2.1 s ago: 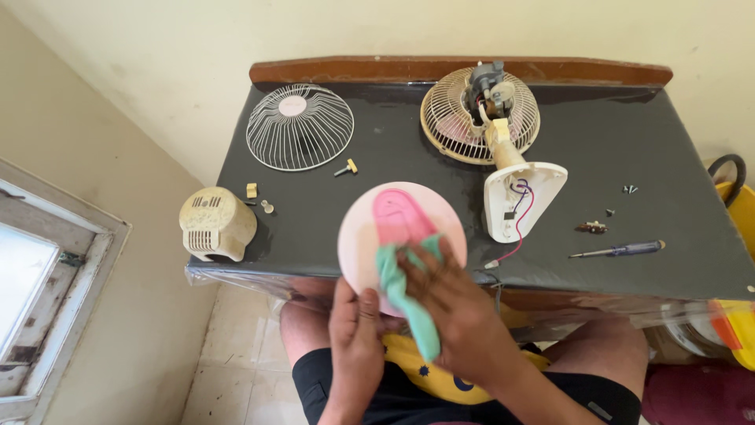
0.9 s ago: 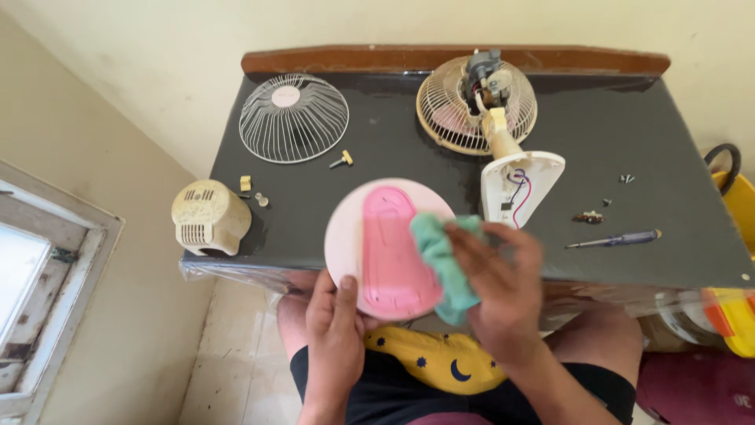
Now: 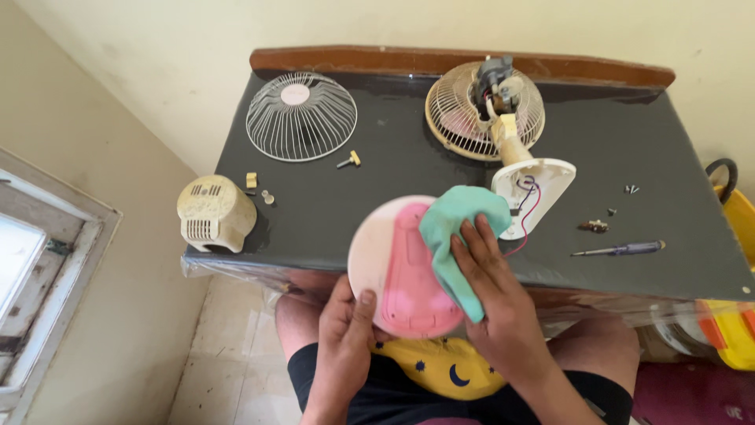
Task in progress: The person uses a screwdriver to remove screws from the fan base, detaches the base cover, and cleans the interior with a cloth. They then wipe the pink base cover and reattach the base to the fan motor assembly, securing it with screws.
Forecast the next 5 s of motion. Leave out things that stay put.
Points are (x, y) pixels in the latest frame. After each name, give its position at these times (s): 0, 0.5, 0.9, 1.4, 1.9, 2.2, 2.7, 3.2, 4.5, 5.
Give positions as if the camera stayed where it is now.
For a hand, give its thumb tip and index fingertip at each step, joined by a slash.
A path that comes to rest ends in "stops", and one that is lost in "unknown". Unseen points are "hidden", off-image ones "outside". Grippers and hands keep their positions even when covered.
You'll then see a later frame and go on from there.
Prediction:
pink round base cover: (408, 269) (398, 274) (404, 231) (380, 229) (393, 226) (387, 224) stops
teal cloth: (460, 234) (423, 232) (428, 262) (547, 258) (568, 254) (579, 253) (682, 166) (671, 112) (634, 124) (634, 124)
left hand: (367, 289)/(383, 273) (368, 285)/(383, 261) (364, 254)/(367, 233) (346, 225)/(329, 202) (377, 214)/(361, 188) (558, 258)/(553, 179) (654, 129)/(646, 134) (631, 74)/(641, 66) (488, 153)/(483, 150) (505, 164)/(494, 152)
right hand: (465, 293)/(450, 239) (405, 305)/(371, 256) (449, 300)/(422, 281) (613, 222)/(583, 216) (651, 222)/(616, 216) (659, 215)/(620, 208) outside/(742, 149) (735, 78)/outside (567, 141)/(551, 140) (521, 146)/(510, 148)

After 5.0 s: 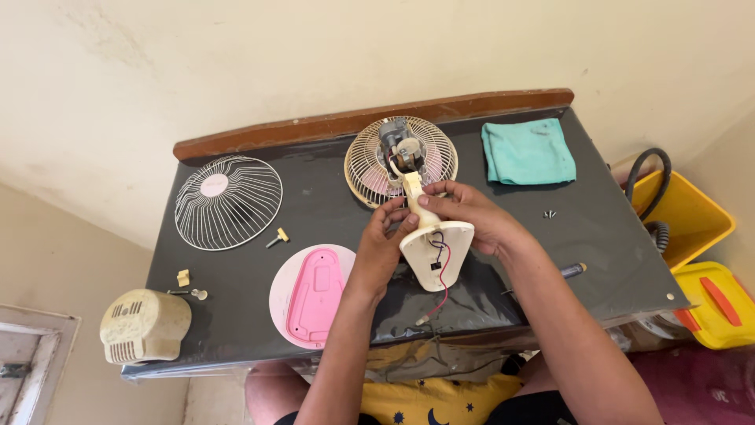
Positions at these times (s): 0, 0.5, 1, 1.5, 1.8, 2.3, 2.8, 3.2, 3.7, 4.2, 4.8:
cream fan with motor and stand: (408, 182) (410, 181) (411, 182) (411, 183) (411, 183) (409, 179) (404, 182) (401, 183) (422, 191) (428, 206) (429, 203)
left hand: (415, 215)/(408, 201) (389, 207)/(365, 196) (411, 218)/(415, 211) (409, 207)/(413, 207) (404, 205)/(408, 205) (379, 205)/(348, 189) (383, 190)/(358, 182) (383, 198)/(359, 174) (383, 201)/(380, 183) (388, 241)/(372, 225) (397, 234)/(395, 203)
right hand: (425, 196)/(422, 194) (430, 211)/(422, 195) (438, 211)/(436, 204) (438, 215)/(434, 215) (438, 205)/(435, 207) (449, 177)/(449, 143) (436, 149)/(439, 126) (445, 153)/(442, 153) (485, 167)/(466, 165) (489, 207)/(474, 196) (466, 219)/(499, 178)

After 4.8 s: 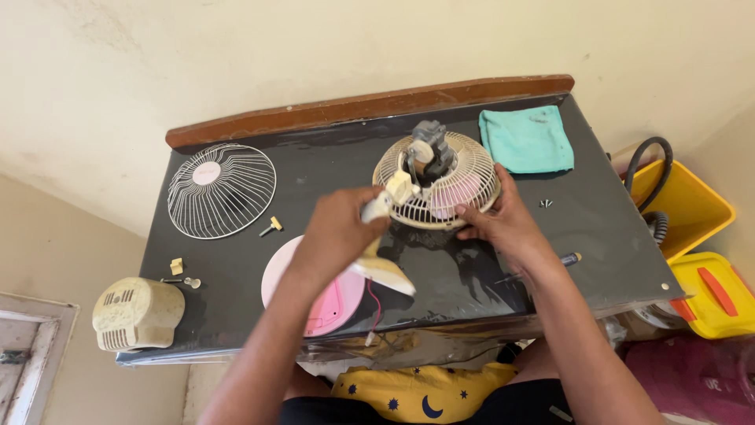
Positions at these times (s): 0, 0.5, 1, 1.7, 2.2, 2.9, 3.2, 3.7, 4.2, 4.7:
cream fan with motor and stand: (422, 189) (423, 166) (423, 156) (411, 152) (411, 152) (408, 153) (409, 153) (415, 154) stops
left hand: (389, 221)/(387, 190) (363, 178)/(380, 153) (361, 154)/(383, 136) (379, 157)/(380, 135) (379, 153)/(380, 133) (376, 150)/(376, 135) (375, 152)/(377, 136) (394, 155)/(388, 111) (409, 149)/(407, 122) (410, 159)/(407, 122)
right hand: (461, 205)/(494, 163) (447, 197)/(501, 172) (442, 195)/(495, 180) (432, 139)/(430, 109) (427, 132)/(416, 110) (434, 134)/(421, 118) (432, 138)/(419, 121) (428, 140)/(426, 122) stops

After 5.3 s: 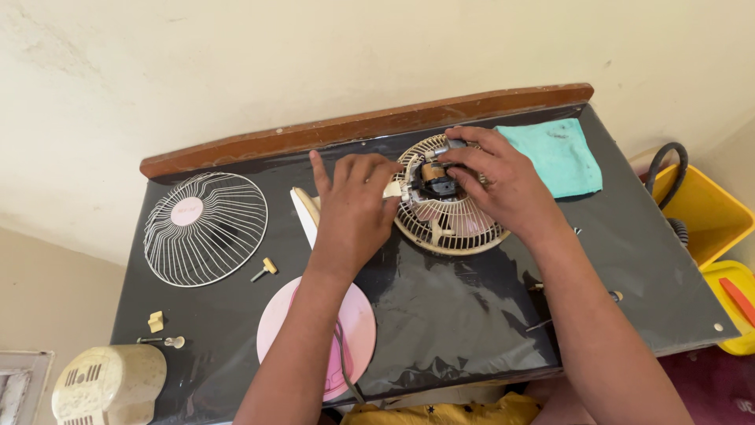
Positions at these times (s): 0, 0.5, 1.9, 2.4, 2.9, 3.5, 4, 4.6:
left hand: (395, 203)/(400, 169) (390, 200)/(389, 180) (380, 193)/(383, 182) (372, 192)/(381, 178) (377, 186)/(384, 178) (367, 192)/(386, 174) (371, 195)/(399, 176) (369, 196)/(397, 176)
right hand: (452, 177)/(444, 158) (429, 194)/(425, 178) (444, 189)/(425, 175) (452, 192)/(431, 173) (452, 185)/(433, 169) (454, 186)/(435, 172) (460, 183)/(439, 180) (469, 166)/(479, 133)

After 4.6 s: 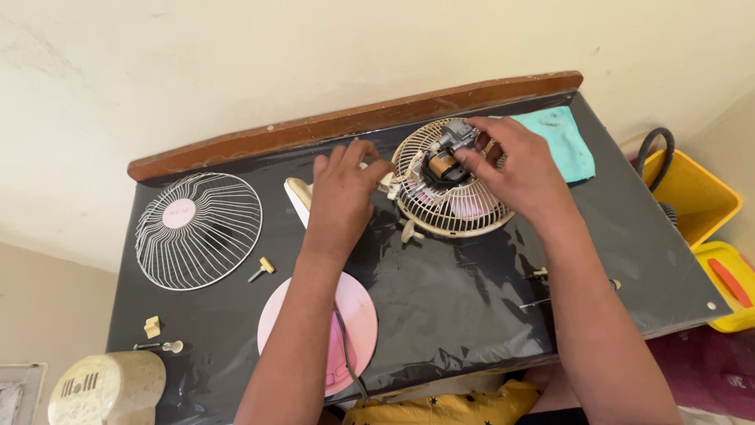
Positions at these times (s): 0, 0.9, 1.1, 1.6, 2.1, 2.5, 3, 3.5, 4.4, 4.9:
cream fan with motor and stand: (433, 177) (421, 178) (418, 174) stops
blue screwdriver: (543, 301) (543, 301) (543, 301) (543, 301) (543, 301) (543, 301) (594, 302) (507, 300) (464, 242) (462, 242)
left hand: (362, 189)/(391, 168) (361, 202)/(393, 180) (359, 201)/(392, 180) (367, 207)/(390, 185) (356, 198)/(386, 166) (365, 177)/(389, 160) (477, 351)/(486, 328) (507, 329)/(509, 288) (455, 284)/(460, 240) (454, 286)/(454, 239)
right hand: (462, 155)/(471, 121) (450, 149)/(441, 116) (449, 149)/(441, 110) (456, 150)/(449, 136) (494, 218)/(484, 202) (625, 309)/(616, 288) (616, 313)/(609, 288) (527, 323)/(524, 299) (481, 252)/(479, 236) (479, 254)/(476, 237)

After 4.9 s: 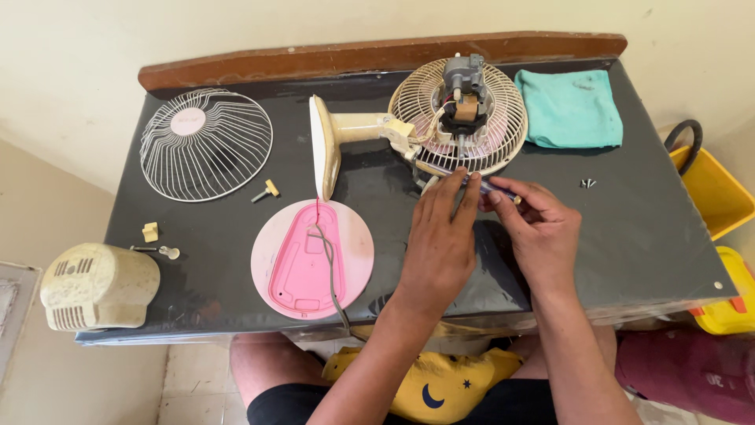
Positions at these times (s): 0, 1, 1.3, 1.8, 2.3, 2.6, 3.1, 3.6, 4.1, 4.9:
left hand: (464, 224)/(474, 174) (462, 226)/(474, 180) (462, 228)/(476, 181) (463, 228)/(474, 182) (463, 230)/(473, 184) (465, 224)/(473, 179) (406, 190)/(384, 159) (413, 165)/(404, 154) (418, 166)/(407, 162) (427, 171)/(419, 166)
right hand: (494, 198)/(494, 180) (492, 201)/(494, 181) (493, 202)/(494, 181) (493, 203)/(494, 182) (493, 207)/(491, 184) (499, 201)/(500, 182) (494, 200)/(498, 182) (503, 197)/(504, 184) (512, 192)/(510, 182) (516, 188)/(511, 173)

